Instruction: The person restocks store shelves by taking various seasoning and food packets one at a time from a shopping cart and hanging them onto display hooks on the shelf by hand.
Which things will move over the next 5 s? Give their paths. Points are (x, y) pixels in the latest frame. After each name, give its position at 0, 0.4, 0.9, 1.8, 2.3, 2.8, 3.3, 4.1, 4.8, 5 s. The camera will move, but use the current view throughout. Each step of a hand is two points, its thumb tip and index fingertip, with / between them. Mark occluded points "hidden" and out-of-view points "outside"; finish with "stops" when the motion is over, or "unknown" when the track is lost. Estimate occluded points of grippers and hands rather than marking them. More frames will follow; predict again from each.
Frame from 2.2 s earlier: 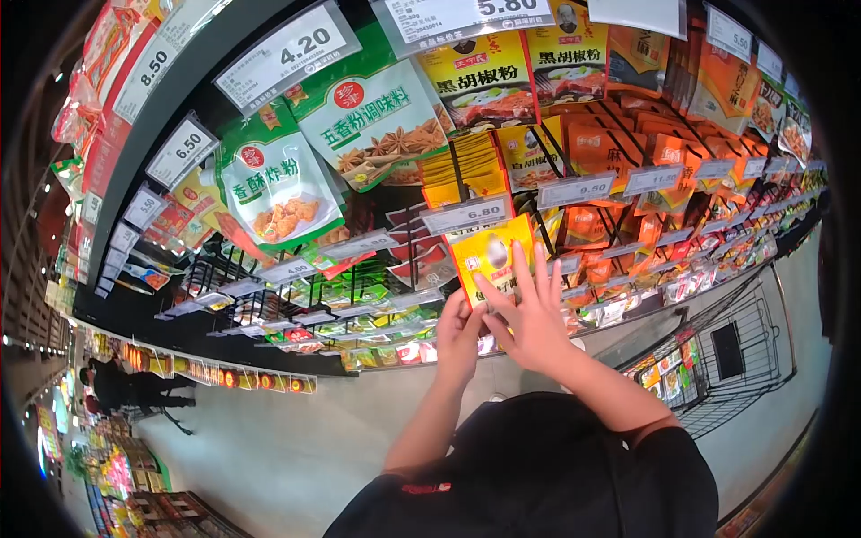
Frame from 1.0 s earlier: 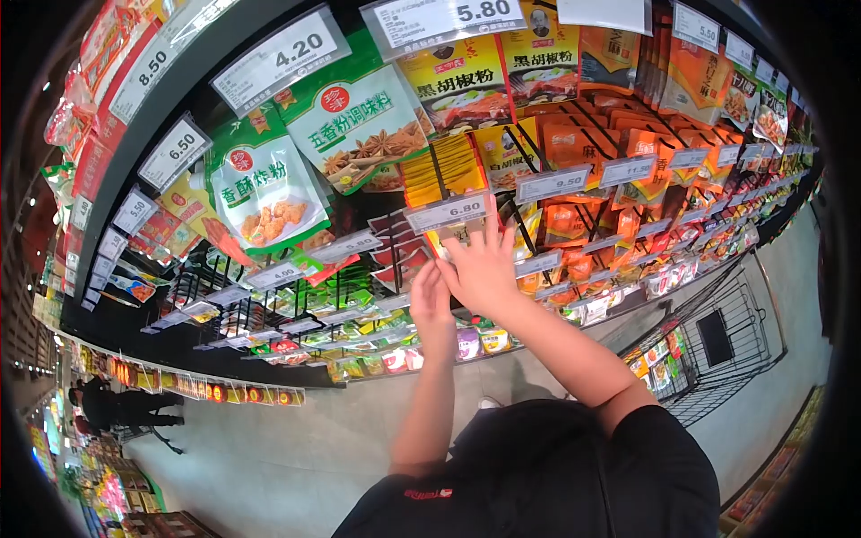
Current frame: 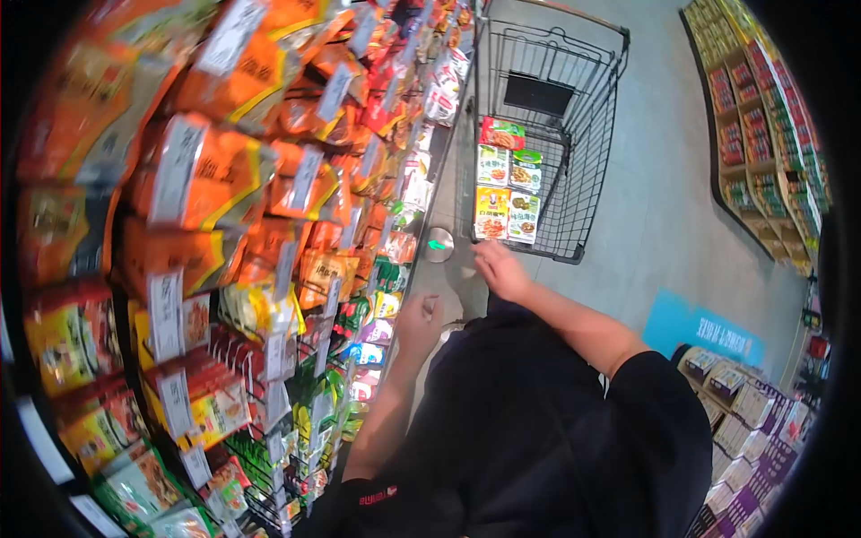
yellow white pepper packet: (491, 214) (491, 214) (493, 206) (511, 159) (395, 184) (338, 259) (266, 342) (258, 351) (214, 355) (211, 351)
left hand: (438, 303)/(432, 299) (492, 237)/(470, 210) (492, 245)/(462, 219) (467, 244)/(452, 225) (373, 237)/(374, 219) (316, 276)/(324, 265) (289, 336)/(322, 352) (282, 374)/(270, 363) (242, 391)/(235, 387) (244, 389)/(232, 381)
right hand: (479, 263)/(476, 251) (509, 226)/(518, 218) (498, 218)/(505, 214) (521, 174)/(516, 171) (438, 182)/(431, 177) (379, 266)/(362, 265) (364, 261)/(348, 279) (284, 363)/(245, 350) (230, 410)/(197, 397) (228, 408)/(204, 391)

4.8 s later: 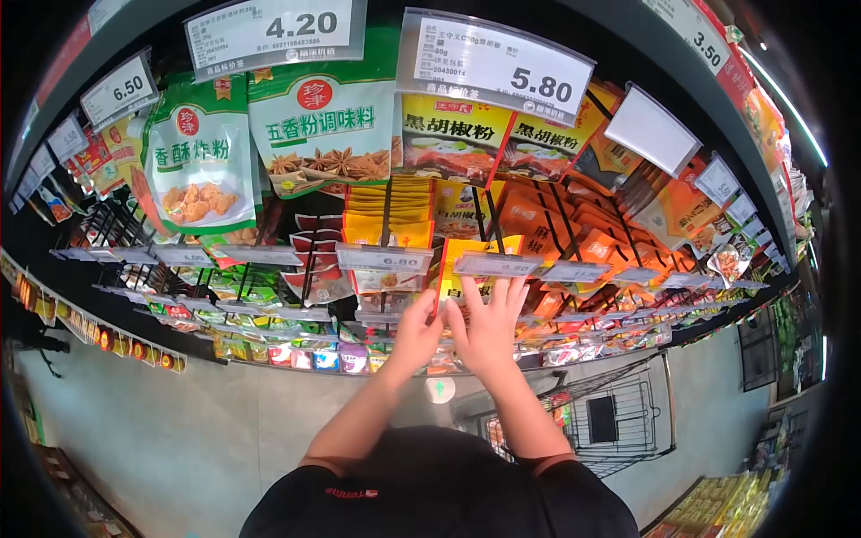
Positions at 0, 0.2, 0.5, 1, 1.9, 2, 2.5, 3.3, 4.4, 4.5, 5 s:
yellow white pepper packet: (482, 278) (476, 269) (471, 248) (463, 232) stops
yellow white pepper packet: (521, 430) (521, 430) (521, 430) (521, 430) (521, 430) (521, 430) (519, 427) (586, 425) (586, 365) (594, 344) (594, 352)
left hand: (449, 309)/(452, 300) (447, 308)/(451, 294) (448, 315)/(442, 293) (495, 367)/(500, 361) (531, 424)/(530, 409) (526, 425)/(523, 415) (524, 425)/(524, 419) (537, 415)/(537, 394) (577, 356)/(580, 366) (586, 360)/(584, 376) (588, 375)/(574, 392)
right hand: (452, 306)/(466, 269) (446, 300)/(458, 271) (445, 281)/(455, 245) (507, 381)/(517, 363) (505, 456)/(502, 459) (513, 450)/(510, 452) (511, 433)/(506, 435) (574, 436)/(571, 431) (621, 386)/(605, 373) (616, 386)/(600, 374) (609, 388)/(592, 379)

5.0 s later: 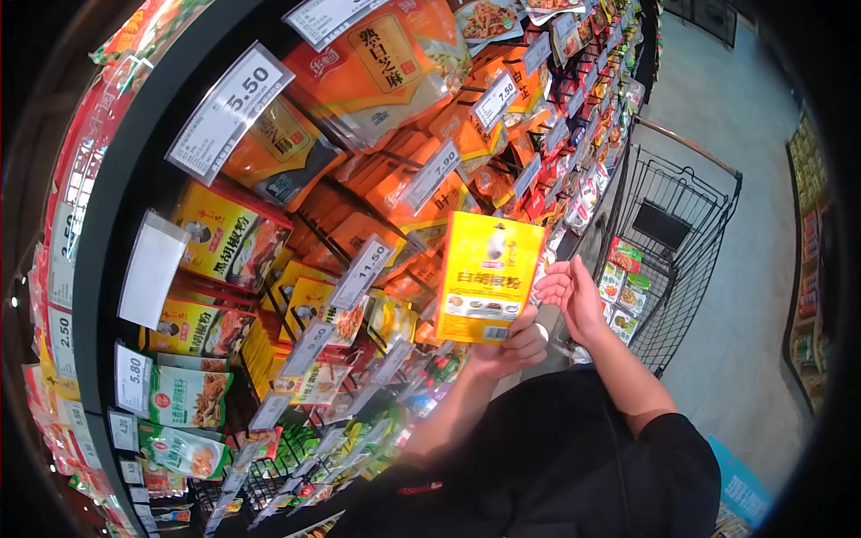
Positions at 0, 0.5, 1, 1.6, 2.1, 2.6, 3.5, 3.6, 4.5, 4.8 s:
yellow white pepper packet: (488, 278) (498, 297) (387, 357) (341, 334) (327, 322) stops
left hand: (507, 304)/(510, 332) (477, 330)/(487, 329) (398, 390)/(397, 383) (354, 387)/(356, 379) (346, 384)/(354, 375) (404, 411)/(405, 398) (594, 330)/(591, 302) (602, 321)/(597, 292) (610, 263)/(601, 250) (611, 263)/(604, 249)
right hand: (578, 257)/(550, 272) (537, 269)/(507, 279) (422, 373)/(404, 351) (338, 390)/(309, 370) (329, 383)/(304, 360) (430, 373)/(415, 360) (601, 337)/(604, 329) (614, 330)/(617, 324) (631, 264)/(632, 270) (632, 263)/(633, 266)

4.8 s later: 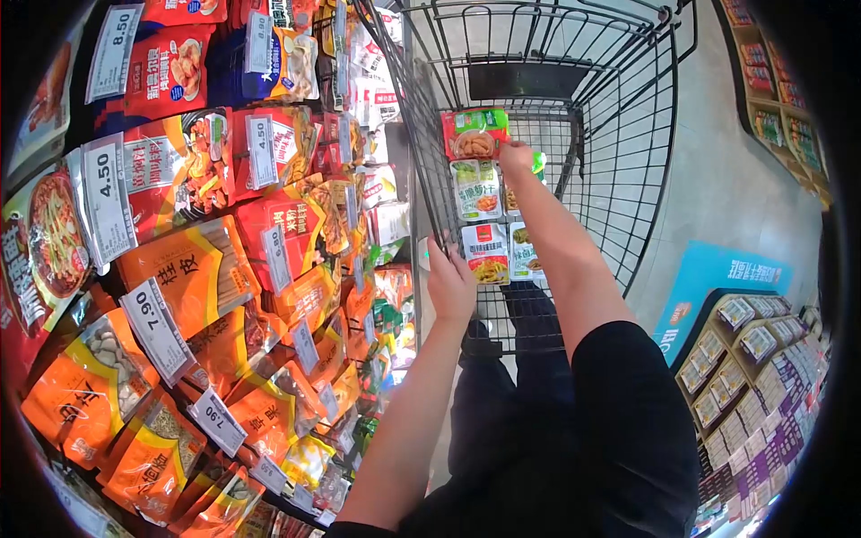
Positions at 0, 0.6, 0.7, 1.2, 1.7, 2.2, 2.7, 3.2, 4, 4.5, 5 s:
red and green seasoning packet: (475, 134) (545, 226) (578, 311) outside outside outside outside outside outside outside outside
black wire shopping cart: (538, 172) (542, 187) (547, 180) (516, 241) stops
left hand: (455, 253)/(432, 233) (454, 258)/(431, 233) (453, 266)/(428, 240) (413, 522)/(373, 494) outside outside outside outside outside outside outside
right hand: (500, 144)/(503, 145) (581, 231)/(580, 225) (659, 301)/(661, 290) outside outside outside outside outside outside outside outside

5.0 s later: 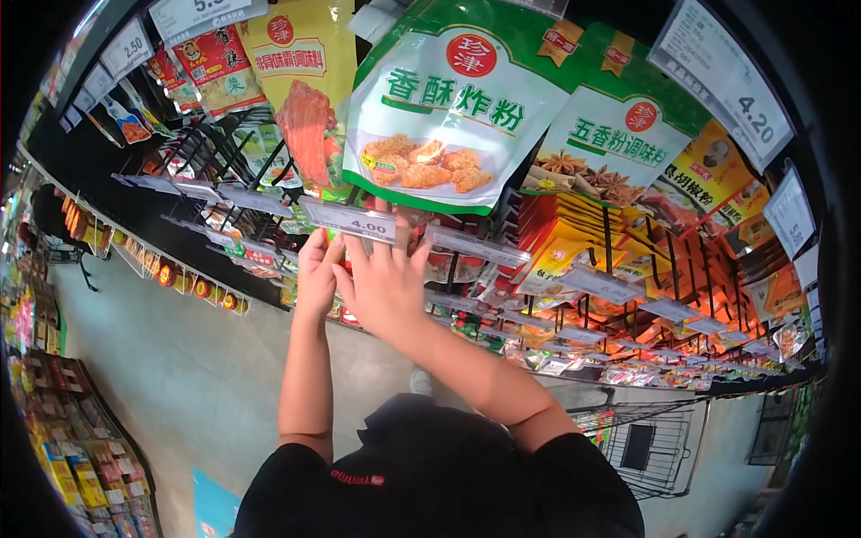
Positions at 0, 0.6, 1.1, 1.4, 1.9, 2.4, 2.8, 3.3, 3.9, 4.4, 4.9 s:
red and green seasoning packet: (377, 235) (387, 219) (395, 207) stops
black wire shopping cart: (635, 448) (635, 448) (635, 448) (635, 448) (619, 471) (563, 473) (563, 473) (517, 467) (478, 468) (452, 466) (454, 467)
left hand: (341, 235)/(346, 225) (337, 297)/(323, 282) (499, 438)/(509, 422) (514, 467)/(524, 454) (514, 485)/(524, 477) (430, 429)/(430, 420) (340, 399)/(338, 396) (326, 400)/(328, 397) (318, 392)/(322, 389) (341, 406)/(354, 389) (354, 396)/(357, 388)
right hand: (343, 268)/(349, 224) (460, 377)/(460, 356) (524, 441)/(536, 424) (548, 486)/(569, 483) (533, 491)/(550, 486) (459, 493)/(478, 494) (362, 507)/(360, 504) (414, 485)/(417, 496) (368, 475)/(380, 480) (340, 472)/(349, 479) (400, 490)/(408, 496)

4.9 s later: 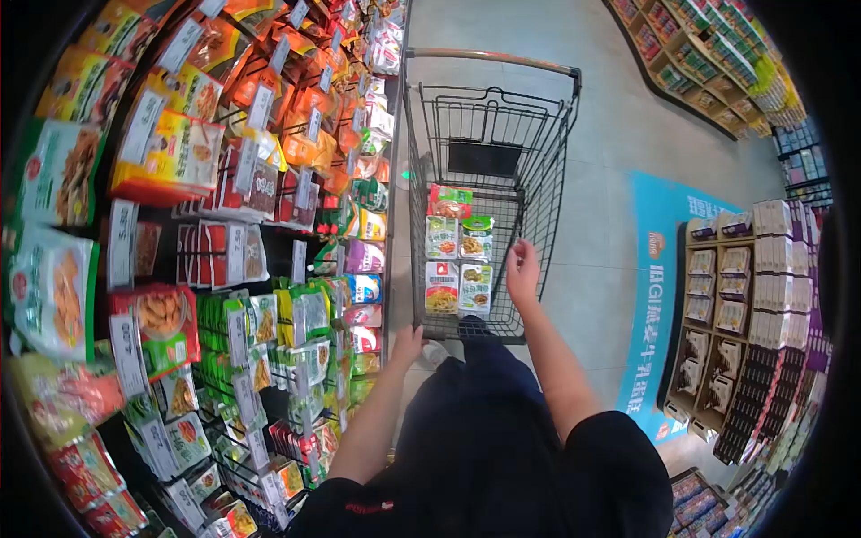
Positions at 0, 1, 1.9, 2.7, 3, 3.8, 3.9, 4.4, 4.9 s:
red and green seasoning packet: (451, 202) (449, 196) (407, 254) (322, 372) (276, 365) (195, 290) stops
left hand: (420, 327)/(413, 326) (423, 329)/(419, 327) (377, 318)/(372, 298) (310, 431)/(311, 411) (277, 431)/(277, 412) (197, 369)/(194, 348) (194, 371)/(190, 349) (184, 380)/(179, 358) (332, 425)/(322, 408)
right hand: (509, 253)/(518, 242) (467, 209)/(465, 205) (477, 257)/(462, 259) (295, 364)/(280, 354) (268, 422)/(235, 405) (175, 392)/(151, 360) (169, 394)/(143, 362) (174, 384)/(144, 352) (382, 360)/(368, 336)

